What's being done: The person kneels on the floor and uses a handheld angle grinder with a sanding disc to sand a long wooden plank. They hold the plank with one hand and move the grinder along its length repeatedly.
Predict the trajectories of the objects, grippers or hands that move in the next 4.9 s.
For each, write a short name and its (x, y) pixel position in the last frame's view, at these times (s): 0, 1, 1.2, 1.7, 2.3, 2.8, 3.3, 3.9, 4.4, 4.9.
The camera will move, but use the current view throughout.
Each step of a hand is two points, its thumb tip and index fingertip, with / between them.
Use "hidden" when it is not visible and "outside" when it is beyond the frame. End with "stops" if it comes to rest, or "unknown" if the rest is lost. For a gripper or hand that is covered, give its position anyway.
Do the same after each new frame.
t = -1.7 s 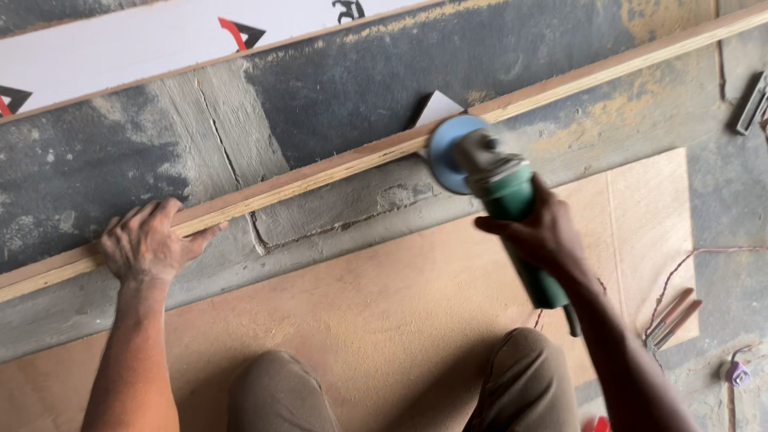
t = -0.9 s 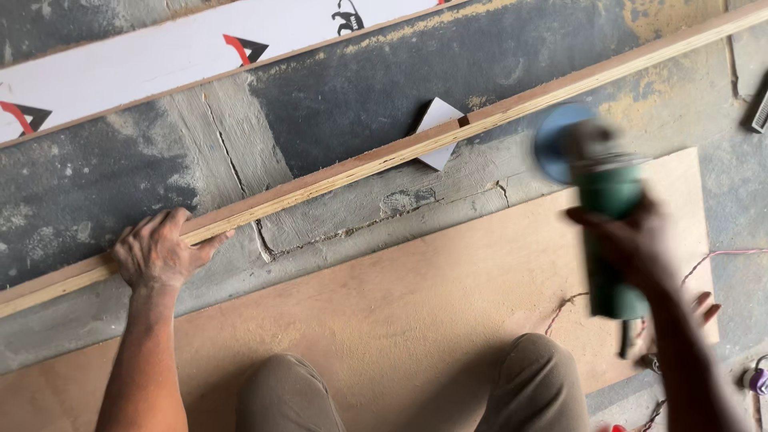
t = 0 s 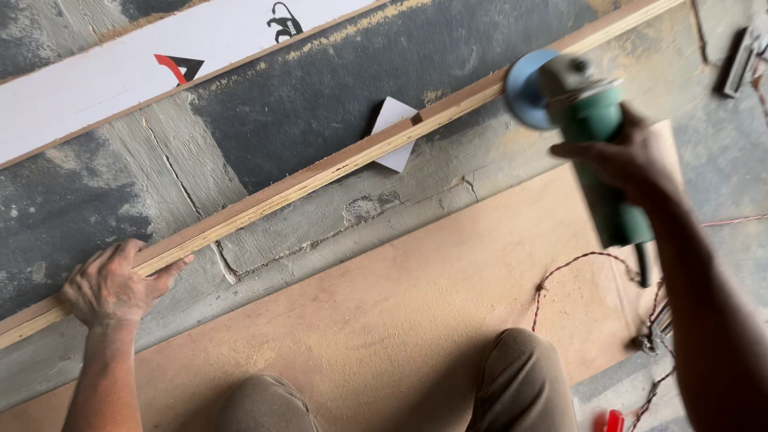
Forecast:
green angle grinder: (590, 144) (520, 256) (516, 250) (541, 266) (563, 276) (576, 292) (569, 297) (443, 238) (392, 244) (452, 237)
long wooden plank: (354, 158) (320, 175) (320, 175) (390, 121) (417, 108) (344, 148) (344, 148) (265, 190) (275, 203) (324, 191)
left hand: (186, 262)/(138, 260) (469, 353)/(453, 318) (461, 349)/(449, 312) (182, 265)/(140, 257) (390, 156)/(372, 129) (518, 373)/(483, 358) (503, 376)/(478, 369) (134, 265)/(138, 249) (180, 246)/(174, 240) (187, 253)/(172, 249)
right hand: (556, 160)/(587, 119) (545, 265)/(502, 234) (544, 264)/(503, 235) (570, 272)/(530, 233) (585, 289)/(548, 246) (588, 298)/(560, 262) (582, 294)/(553, 267) (416, 270)/(451, 221) (369, 278)/(401, 240) (420, 259)/(452, 222)

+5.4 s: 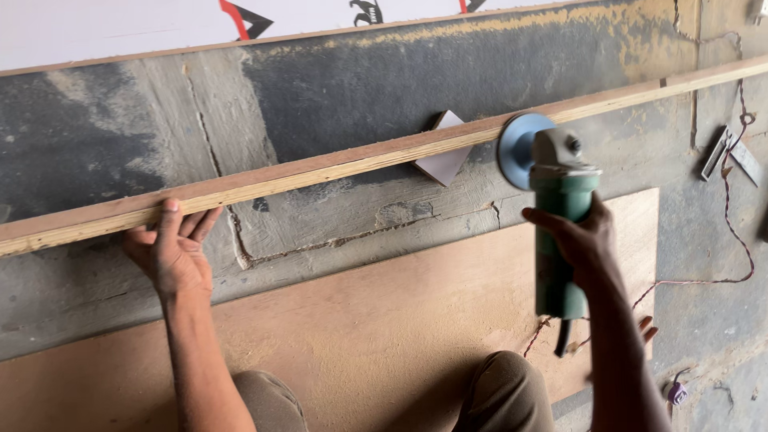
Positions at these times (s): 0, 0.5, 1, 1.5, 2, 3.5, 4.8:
green angle grinder: (559, 210) (635, 203) (439, 228) (420, 228) (484, 212) (412, 221) (609, 187)
long wooden plank: (384, 154) (387, 153) (300, 158) (288, 165) (328, 160) (283, 162) (422, 146)
left hand: (174, 200)/(158, 204) (170, 201)/(145, 206) (170, 188)/(145, 173) (168, 191)/(145, 175) (166, 196)/(140, 185) (167, 187)/(145, 172) (179, 205)/(148, 201)
right hand: (527, 217)/(558, 195) (604, 192)/(630, 183) (413, 256)/(451, 219) (385, 255)/(429, 225) (445, 227)/(489, 204) (378, 249)/(424, 214) (571, 198)/(616, 181)

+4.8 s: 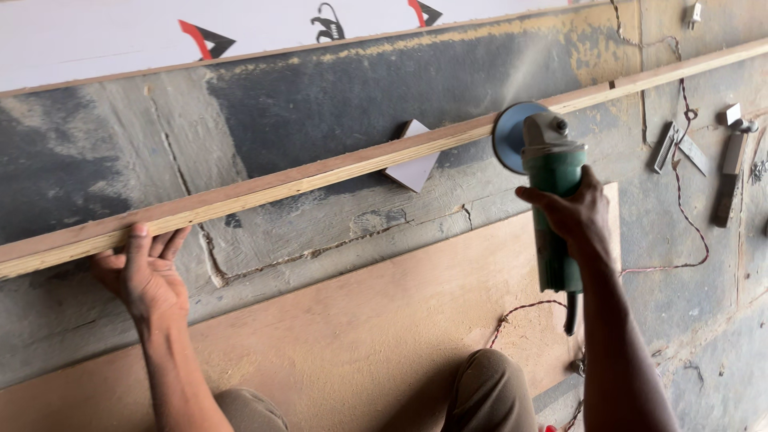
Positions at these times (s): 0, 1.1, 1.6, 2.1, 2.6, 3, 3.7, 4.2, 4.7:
green angle grinder: (552, 186) (404, 238) (429, 223) (533, 192) (596, 183) (604, 194) (513, 196) (610, 175) (553, 264)
long wooden plank: (384, 155) (311, 173) (343, 171) (385, 156) (406, 153) (383, 154) (398, 150) (402, 146) (387, 103)
left hand: (140, 225)/(104, 222) (110, 241)/(75, 236) (118, 244)/(90, 243) (120, 244)/(94, 239) (121, 239)/(94, 236) (115, 247)/(95, 249) (112, 247)/(87, 243) (94, 241)/(79, 244) (251, 186)/(203, 133)
right hand: (521, 197)/(558, 180) (385, 273)/(412, 231) (407, 250)/(437, 208) (509, 202)/(531, 177) (568, 188)/(590, 173) (574, 198)/(594, 180) (491, 219)/(517, 185) (586, 178)/(604, 164) (572, 268)/(543, 241)

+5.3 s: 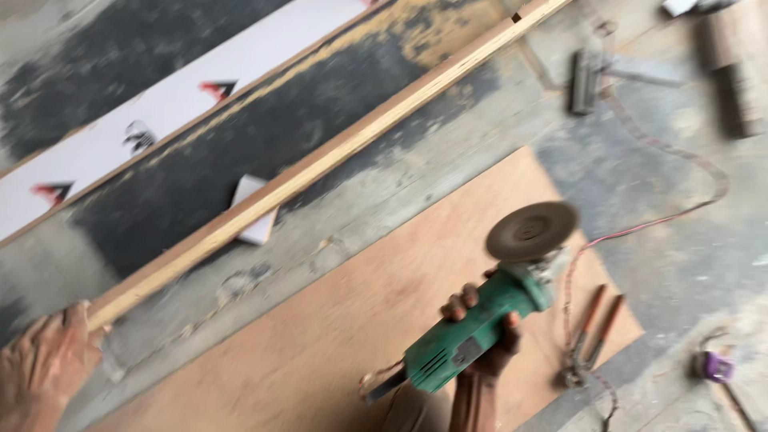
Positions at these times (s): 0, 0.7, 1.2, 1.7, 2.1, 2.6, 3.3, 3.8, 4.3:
green angle grinder: (494, 302) (493, 285) (321, 279) (247, 298) (313, 273) (387, 232) (457, 211) (215, 329) (298, 285)
long wooden plank: (318, 163) (358, 136) (272, 191) (280, 197) (286, 188) (294, 193) (304, 182) (253, 215) (266, 206)
left hand: (102, 328)/(78, 312) (146, 274)/(74, 273) (58, 321)/(61, 302) (80, 321)/(106, 316) (82, 331)/(105, 320) (93, 331)/(110, 323) (94, 326)/(111, 325) (74, 326)/(95, 318) (83, 327)/(104, 316)
right hand: (514, 318)/(488, 275) (505, 293)/(486, 266) (300, 311)/(332, 260) (230, 337)/(264, 284) (294, 301)/(324, 255) (362, 255)/(391, 212) (420, 220)/(456, 192) (196, 369)/(231, 307) (275, 312)/(312, 269)

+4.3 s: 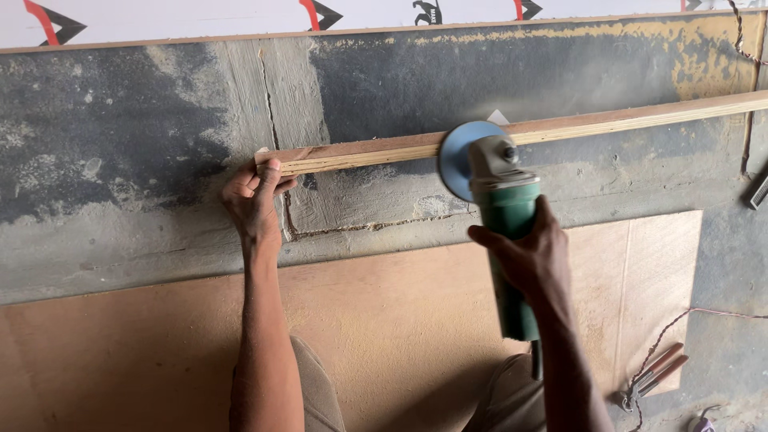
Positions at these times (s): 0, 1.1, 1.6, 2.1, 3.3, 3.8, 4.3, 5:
green angle grinder: (502, 218) (690, 204) (599, 214) (648, 211) (604, 230) (507, 221) (423, 217) (456, 219)
long wooden plank: (516, 132) (578, 123) (567, 113) (598, 115) (496, 79) (460, 136) stops
left hand: (272, 160)/(278, 159) (267, 165)/(271, 163) (253, 167)/(259, 168) (255, 163)/(260, 162) (241, 116)/(251, 102) (357, 220)/(347, 216) (439, 233)/(421, 230) (474, 233)/(453, 235)
right hand: (474, 234)/(513, 210) (655, 201)/(693, 189) (567, 233)/(601, 205) (614, 217)/(646, 188) (590, 239)/(601, 215) (468, 242)/(517, 206) (407, 238)/(439, 213) (439, 235)/(470, 219)

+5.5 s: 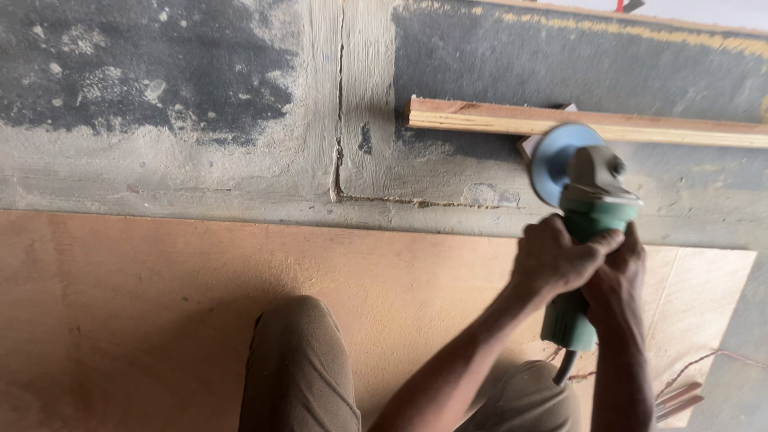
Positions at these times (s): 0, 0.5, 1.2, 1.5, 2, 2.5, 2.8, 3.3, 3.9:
green angle grinder: (588, 226) (511, 205) (511, 202) (534, 203) (620, 243) (529, 236) (487, 231) (477, 232) (544, 247)
long wooden plank: (588, 125) (588, 125) (588, 125) (588, 125) (579, 76) (551, 153) (528, 157) (523, 156) (565, 154)
left hand: (618, 239)/(583, 251) (536, 217)/(510, 224) (534, 207)/(510, 225) (559, 204)/(536, 225) (422, 101)/(415, 46) (415, 174)/(413, 140) (416, 179)/(411, 146) (415, 183)/(409, 150) (427, 183)/(415, 152)
right hand: (573, 236)/(595, 229) (502, 222)/(528, 204) (492, 215)/(526, 207) (515, 217)/(547, 205) (585, 251)/(621, 233) (494, 250)/(535, 222) (452, 250)/(496, 220) (443, 253)/(486, 222) (507, 259)/(549, 238)

